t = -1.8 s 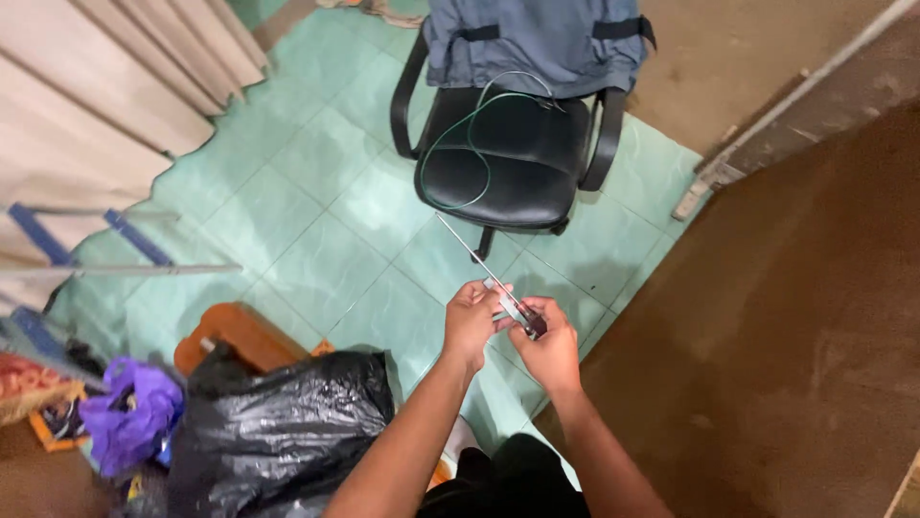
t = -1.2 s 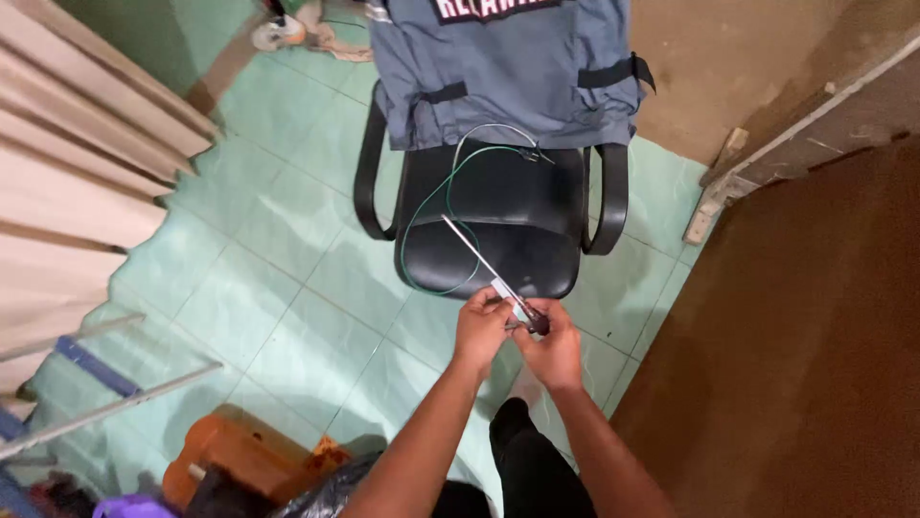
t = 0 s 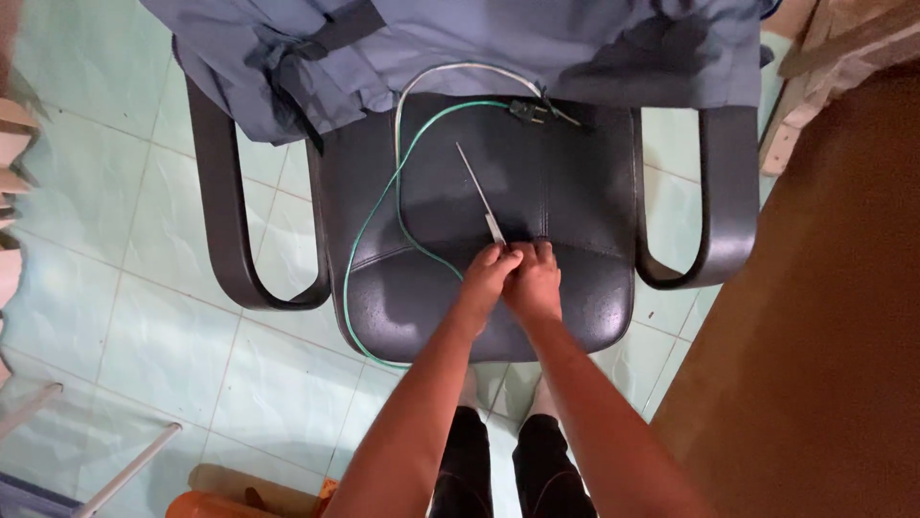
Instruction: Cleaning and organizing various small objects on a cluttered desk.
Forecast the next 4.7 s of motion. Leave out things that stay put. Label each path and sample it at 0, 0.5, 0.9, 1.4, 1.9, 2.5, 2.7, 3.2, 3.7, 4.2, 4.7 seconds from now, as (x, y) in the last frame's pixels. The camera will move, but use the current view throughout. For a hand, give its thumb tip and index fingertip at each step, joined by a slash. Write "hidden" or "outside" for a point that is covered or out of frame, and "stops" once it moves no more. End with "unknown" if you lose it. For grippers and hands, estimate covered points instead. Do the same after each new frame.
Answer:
long screwdriver with flat grey tool: (487, 210) (502, 224) stops
left hand: (516, 256)/(521, 254) (529, 321)/(509, 288) outside unknown
right hand: (507, 259)/(512, 248) (539, 319)/(560, 291) outside unknown

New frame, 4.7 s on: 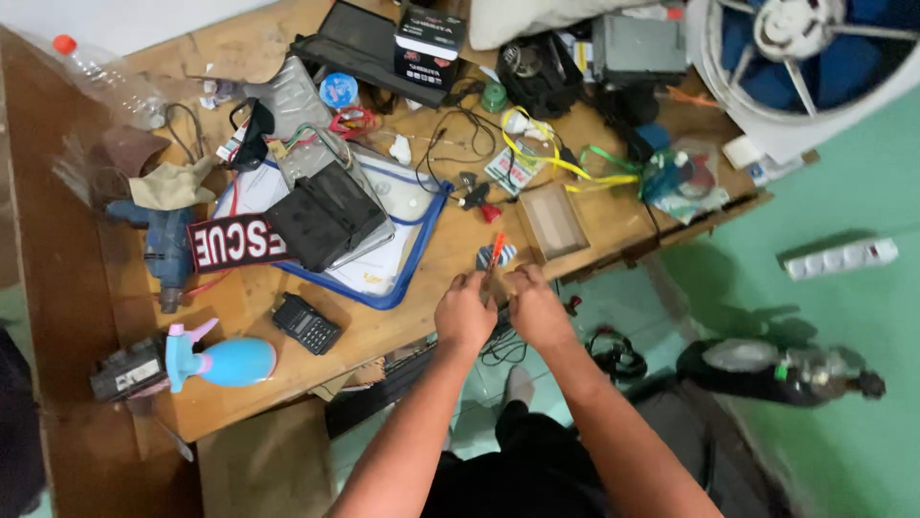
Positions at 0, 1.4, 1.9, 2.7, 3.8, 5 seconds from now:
orange screwdriver bit holder: (497, 250) (317, 300) outside outside outside outside
left hand: (493, 298)/(482, 276) (317, 326)/(301, 314) outside outside outside outside
right hand: (516, 299)/(507, 276) (344, 288)/(325, 263) outside outside outside outside

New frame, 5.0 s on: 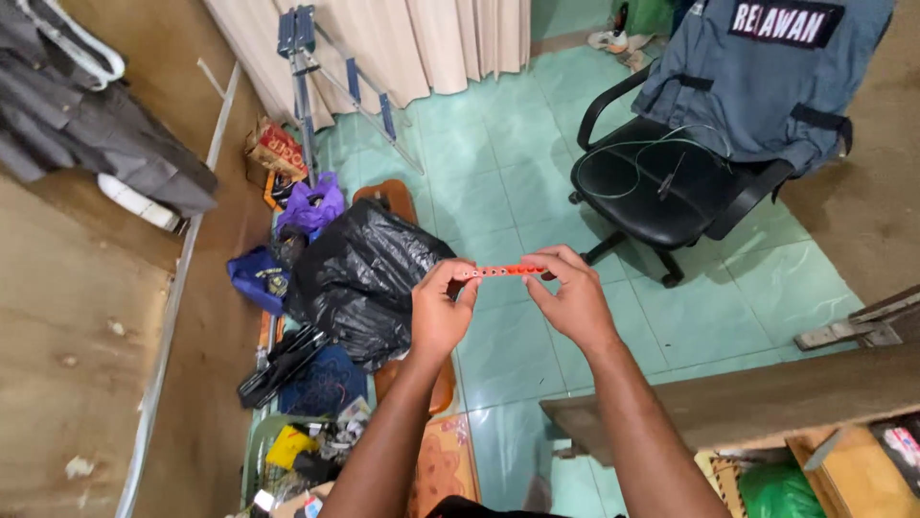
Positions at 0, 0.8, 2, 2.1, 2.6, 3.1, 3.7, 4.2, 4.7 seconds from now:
orange screwdriver bit holder: (507, 270) (585, 158) (669, 142) (669, 146) (660, 184) (660, 189) stops
left hand: (476, 278)/(471, 271) (560, 141)/(559, 133) (662, 113)/(667, 107) (664, 117)/(670, 112) (667, 164)/(671, 163) (666, 173)/(667, 182) (698, 161)/(711, 157) (747, 193)/(788, 194) (600, 377)/(640, 407)
right hand: (527, 277)/(524, 258) (596, 150)/(603, 137) (683, 131)/(688, 125) (682, 136)/(686, 130) (666, 177)/(670, 178) (660, 188)/(664, 190) (695, 170)/(715, 174) (729, 239)/(746, 254) (552, 412)/(545, 440)

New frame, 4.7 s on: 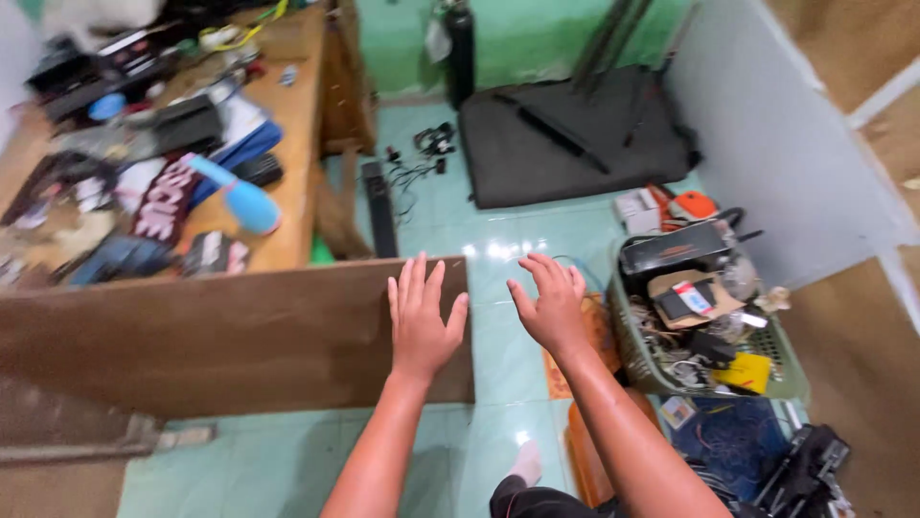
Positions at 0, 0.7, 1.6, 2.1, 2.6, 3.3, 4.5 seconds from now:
left hand: (464, 299)/(440, 264) (588, 112)/(570, 94) (442, 3)/(422, 2) (373, 32)/(349, 35) (301, 47)/(280, 49) (257, 61)/(247, 71) (240, 90)/(243, 96)
right hand: (512, 285)/(522, 261) (613, 104)/(624, 91) outside (377, 3)/outside (300, 28)/(296, 23) (260, 57)/(254, 53) (245, 64)/(228, 63)

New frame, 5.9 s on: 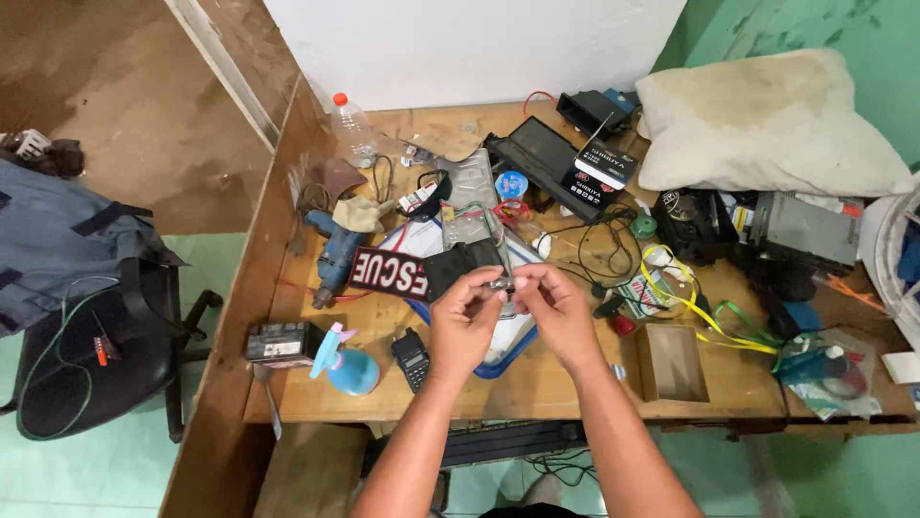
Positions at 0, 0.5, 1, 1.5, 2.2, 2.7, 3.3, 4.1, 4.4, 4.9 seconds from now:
small metal tool: (500, 283) (466, 286) (451, 291) (407, 318) (157, 495) outside outside outside outside outside
left hand: (502, 296)/(498, 275) (464, 292)/(454, 272) (452, 300)/(442, 277) (402, 333)/(395, 311) outside/(127, 507) outside outside outside outside outside
right hand: (521, 284)/(515, 276) (478, 289)/(475, 278) (462, 296)/(460, 282) (421, 323)/(419, 305) (181, 490)/(164, 475) outside outside outside outside outside

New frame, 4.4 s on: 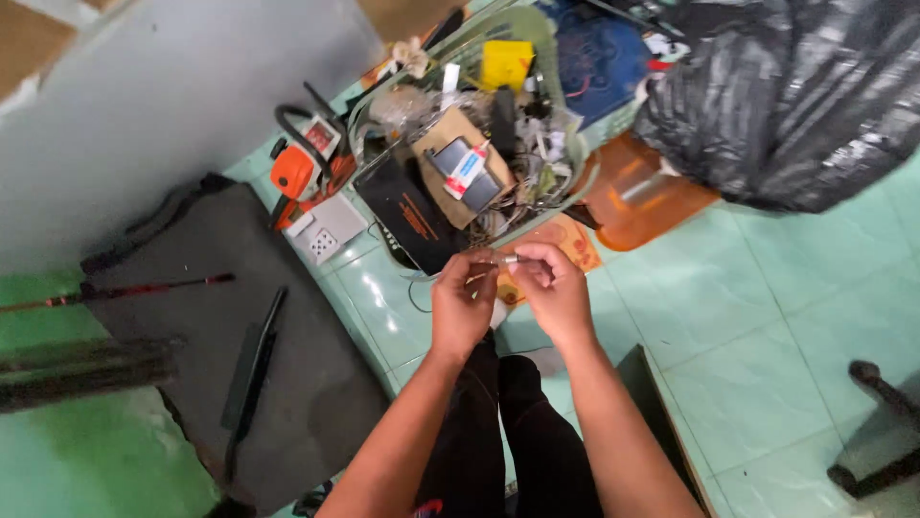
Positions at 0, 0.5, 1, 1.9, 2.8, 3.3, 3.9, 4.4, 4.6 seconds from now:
small metal tool: (500, 260) (462, 227) hidden hidden hidden hidden hidden hidden hidden
left hand: (495, 273)/(491, 255) (459, 245)/(457, 228) (437, 219)/(429, 198) (737, 310)/(780, 271) outside outside outside outside outside
right hand: (514, 269)/(520, 254) (468, 238)/(472, 230) (443, 206)/(448, 193) (821, 298)/(831, 281) outside outside outside outside outside

